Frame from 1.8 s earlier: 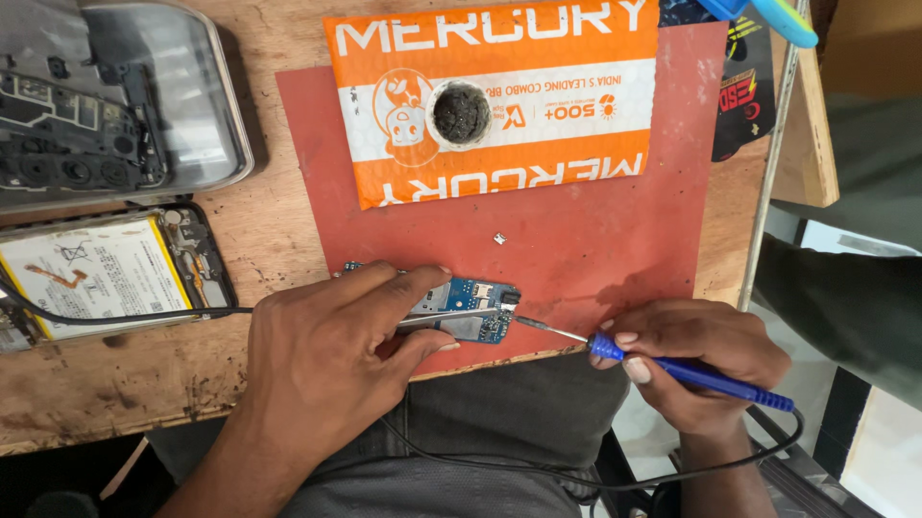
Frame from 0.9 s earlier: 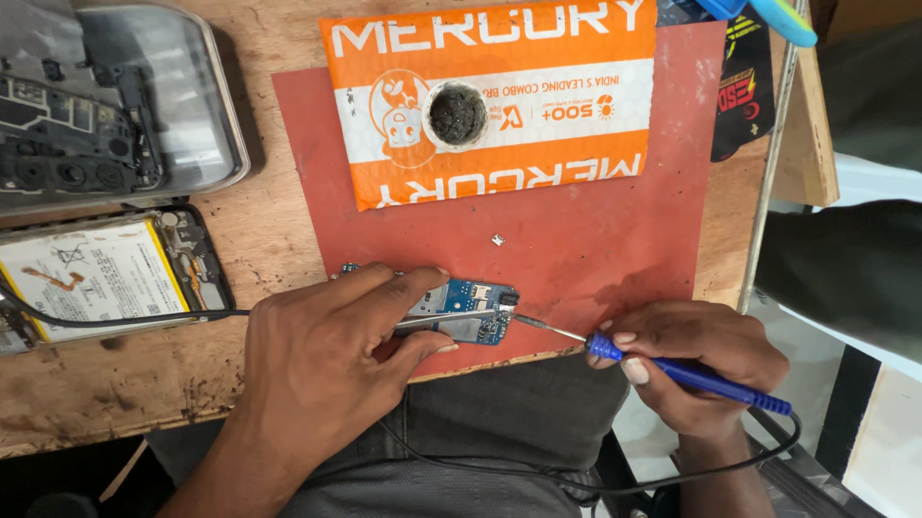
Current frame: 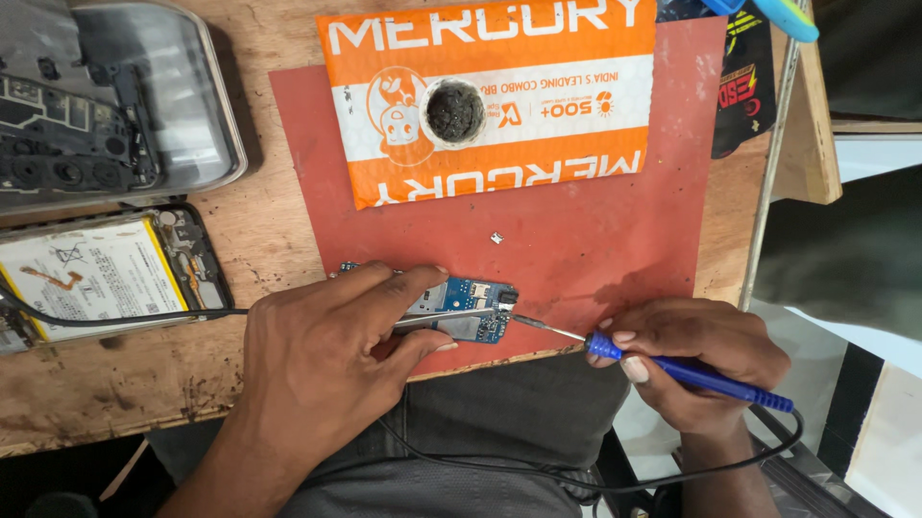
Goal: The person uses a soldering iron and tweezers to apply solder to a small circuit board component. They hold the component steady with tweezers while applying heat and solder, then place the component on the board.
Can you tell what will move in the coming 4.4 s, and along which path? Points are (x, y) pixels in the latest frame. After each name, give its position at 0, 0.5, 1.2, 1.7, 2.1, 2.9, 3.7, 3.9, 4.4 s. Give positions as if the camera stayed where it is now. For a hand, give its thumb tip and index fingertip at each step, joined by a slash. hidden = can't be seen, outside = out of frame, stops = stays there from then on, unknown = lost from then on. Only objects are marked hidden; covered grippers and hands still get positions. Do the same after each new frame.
blue soldering iron: (663, 366) (662, 366) (700, 359) (696, 343) (736, 362) (692, 311) (670, 288) stops
metal tweezers: (426, 317) (426, 317) (428, 319) (423, 325) (403, 338) (500, 291) (522, 275) stops
small blue circuit board: (429, 299) (428, 300) (428, 302) (419, 301) (449, 276) stops
left hand: (447, 342)/(436, 274) (447, 341)/(437, 274) (446, 346)/(440, 277) (401, 340)/(439, 294) (419, 353)/(410, 316) (494, 301)/(517, 248) (496, 284)/(527, 222) (493, 284)/(528, 220) (502, 275)/(526, 216)
right hand: (618, 349)/(633, 341) (618, 350)/(632, 342) (697, 358)/(681, 332) (678, 349)/(689, 322) (740, 362)/(739, 341) (662, 290)/(680, 290) (644, 274)/(668, 265) stops

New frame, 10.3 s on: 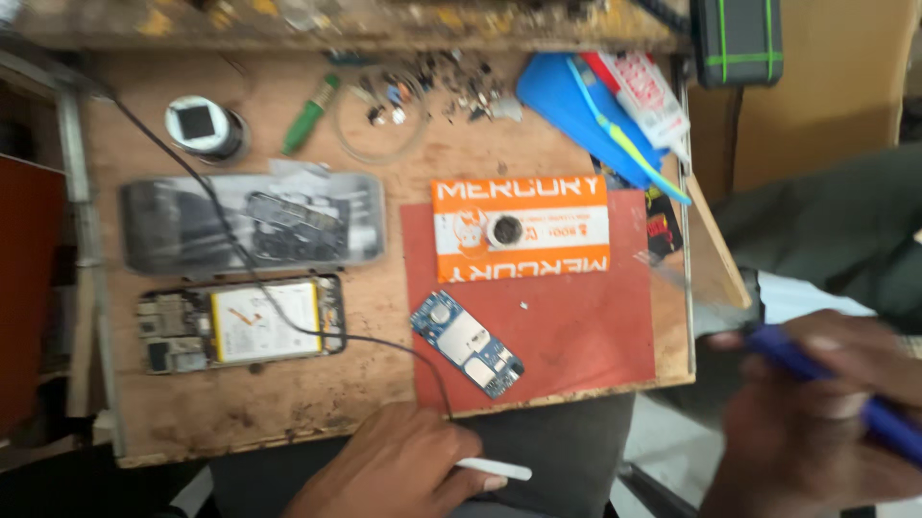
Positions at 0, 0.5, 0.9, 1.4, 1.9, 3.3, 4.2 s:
blue soldering iron: (807, 367) (716, 225) (397, 132) (308, 138) (225, 197) stops
metal tweezers: (483, 466) (278, 399) (258, 387) (254, 384) (63, 516) (578, 345) (531, 274)
small blue circuit board: (465, 342) (465, 342) (465, 342) (465, 342) (465, 342) (490, 377) (484, 364)
small white flux cup: (506, 230) (506, 230) (506, 230) (506, 230) (506, 230) (506, 230) (511, 259)
left hand: (482, 482)/(453, 472) (322, 404)/(333, 390) (287, 396)/(295, 352) (282, 403)/(285, 365) (167, 483)/(158, 445) (485, 446)/(498, 345) (478, 446)/(491, 345)
right hand: (815, 366)/(810, 353) (625, 190)/(660, 198) (341, 135)/(341, 121) (293, 143)/(297, 134) (503, 345)/(509, 317) (572, 344)/(568, 331) (500, 291)/(516, 220)

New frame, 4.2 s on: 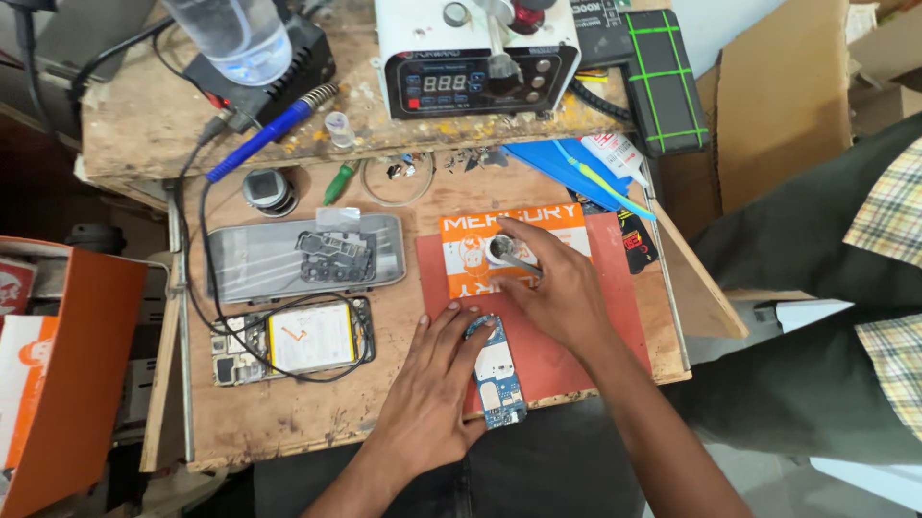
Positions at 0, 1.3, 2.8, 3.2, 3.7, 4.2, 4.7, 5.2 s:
metal tweezers: (521, 263) (600, 315) hidden (561, 341) (547, 385) (567, 323) (569, 301) (565, 289)
small blue circuit board: (494, 371) (501, 375) (451, 426) (449, 448) (449, 413) (467, 385) (476, 368) (478, 353)
wooden pull-out work tray: (416, 283) (408, 255) (394, 258) (396, 288) (380, 296) (386, 275) (386, 275) (388, 241)
left hand: (482, 422)/(488, 323) (485, 398)/(483, 304) (468, 439)/(456, 341) (466, 467)/(447, 354) (463, 456)/(443, 340) (463, 442)/(451, 326) (460, 406)/(455, 312) (456, 387)/(459, 289)
right hand: (497, 281)/(506, 218) (576, 322)/(584, 295) (502, 317)/(506, 306) (531, 346)/(537, 333) (495, 419)/(504, 339) (534, 344)/(544, 304) (543, 319)/(547, 285) (543, 310)/(546, 273)

